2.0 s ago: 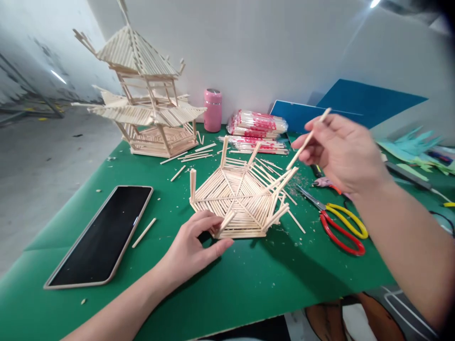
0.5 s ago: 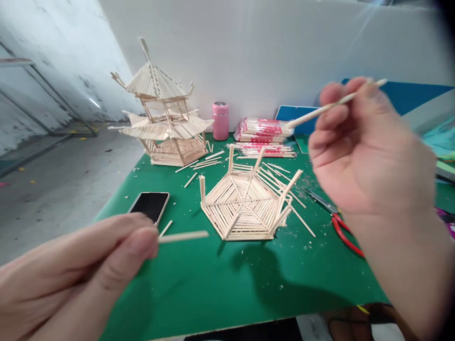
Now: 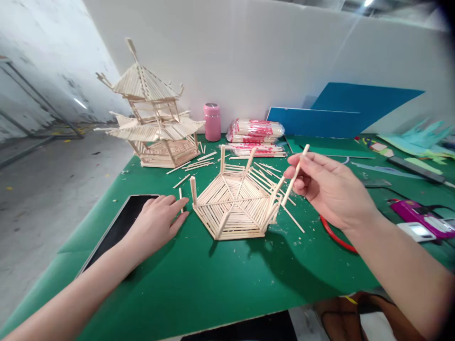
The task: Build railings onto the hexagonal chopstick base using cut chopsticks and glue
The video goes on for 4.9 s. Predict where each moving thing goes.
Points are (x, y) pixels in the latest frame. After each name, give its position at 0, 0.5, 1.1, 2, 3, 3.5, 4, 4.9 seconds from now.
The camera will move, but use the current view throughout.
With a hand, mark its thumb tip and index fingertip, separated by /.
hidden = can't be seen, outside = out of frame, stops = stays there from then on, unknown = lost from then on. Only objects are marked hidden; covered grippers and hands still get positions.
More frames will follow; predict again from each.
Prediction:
cut wooden chopstick piece: (295, 176) (267, 199) (257, 164) hidden hidden hidden hidden hidden
left hand: (186, 211)/(188, 205) (256, 242)/(260, 243) (219, 235)/(218, 241) (226, 232)/(226, 236) (224, 234)/(225, 231) stops
right hand: (300, 158)/(294, 163) (275, 178)/(262, 184) (257, 170)/(253, 174) (247, 228)/(249, 228) stops

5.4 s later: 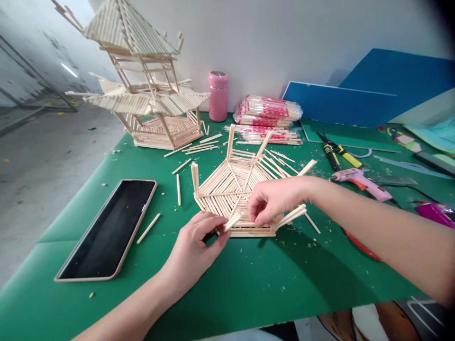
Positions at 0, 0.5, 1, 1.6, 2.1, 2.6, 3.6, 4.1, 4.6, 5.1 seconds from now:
left hand: (227, 230)/(229, 236) (226, 230)/(230, 234) (226, 227)/(231, 235) (226, 228)/(231, 229) (225, 228)/(230, 232) (223, 231)/(232, 235) (213, 214)/(216, 213) stops
right hand: (261, 229)/(257, 228) (260, 228)/(255, 229) (260, 220)/(254, 219) (278, 159)/(279, 158) (271, 155)/(274, 156) unknown

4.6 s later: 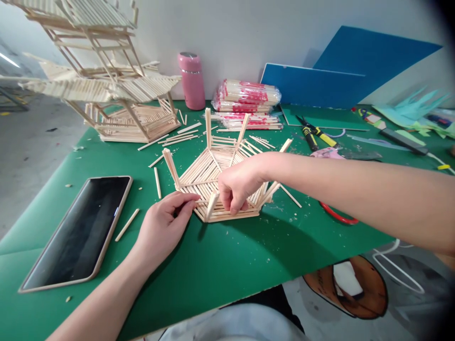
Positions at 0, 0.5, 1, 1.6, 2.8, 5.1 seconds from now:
cut wooden chopstick piece: (217, 204) (218, 204) (220, 202) (276, 104) (266, 117) hidden
right hand: (236, 215)/(238, 216) (234, 213)/(235, 215) (234, 213)/(236, 216) (270, 104)/(274, 112) (263, 119)/(262, 125) unknown

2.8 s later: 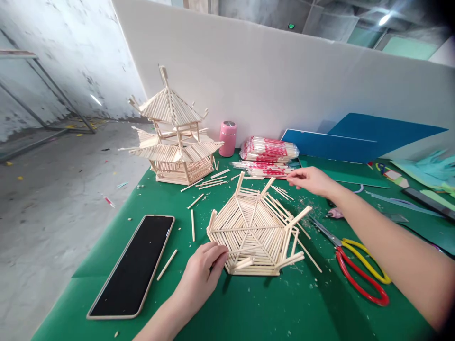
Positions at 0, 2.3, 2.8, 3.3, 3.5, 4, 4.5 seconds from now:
cut wooden chopstick piece: (290, 176) hidden outside (232, 312) (240, 309) stops
cut wooden chopstick piece: hidden hidden hidden (213, 314) (239, 331) outside (316, 279)

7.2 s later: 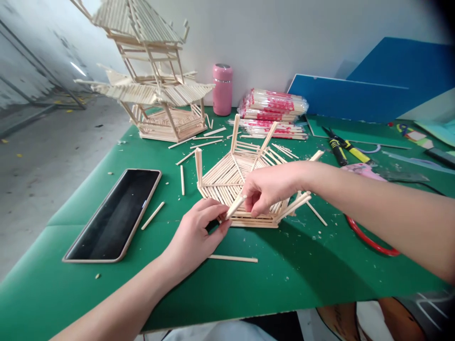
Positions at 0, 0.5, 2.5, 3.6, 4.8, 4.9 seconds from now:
cut wooden chopstick piece: (232, 259) (232, 259) (232, 259) (217, 263) (269, 256) (263, 248)
cut wooden chopstick piece: (245, 214) (247, 212) (332, 219) (252, 248) (317, 205) (317, 205)
left hand: (228, 218)/(230, 228) (228, 219)/(229, 223) (193, 231)/(198, 209) (190, 282)/(203, 279) (267, 267)/(262, 276) (253, 255)/(250, 260)
right hand: (258, 217)/(258, 217) (259, 214)/(257, 213) (345, 246)/(332, 235) (265, 256)/(256, 251) (295, 246)/(288, 245) (291, 247)/(284, 246)

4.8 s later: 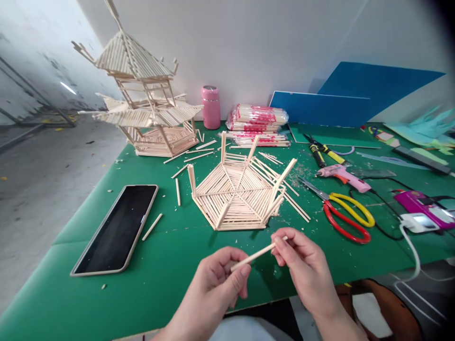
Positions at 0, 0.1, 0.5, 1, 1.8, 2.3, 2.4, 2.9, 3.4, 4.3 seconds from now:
cut wooden chopstick piece: (257, 254) (252, 247) (247, 236) (245, 229) (246, 226) (247, 224) stops
left hand: (253, 261)/(250, 270) (241, 252)/(240, 258) (242, 235)/(245, 238) (242, 227)/(243, 231) (246, 222)/(247, 222) stops
right hand: (277, 242)/(272, 242) (274, 243)/(269, 243) (268, 242)/(263, 243) (267, 231)/(271, 227) (271, 231)/(269, 229) (273, 231)/(273, 230) (273, 231)/(274, 232) (271, 232)/(268, 231) (272, 234)/(264, 228) (270, 233)/(268, 234)

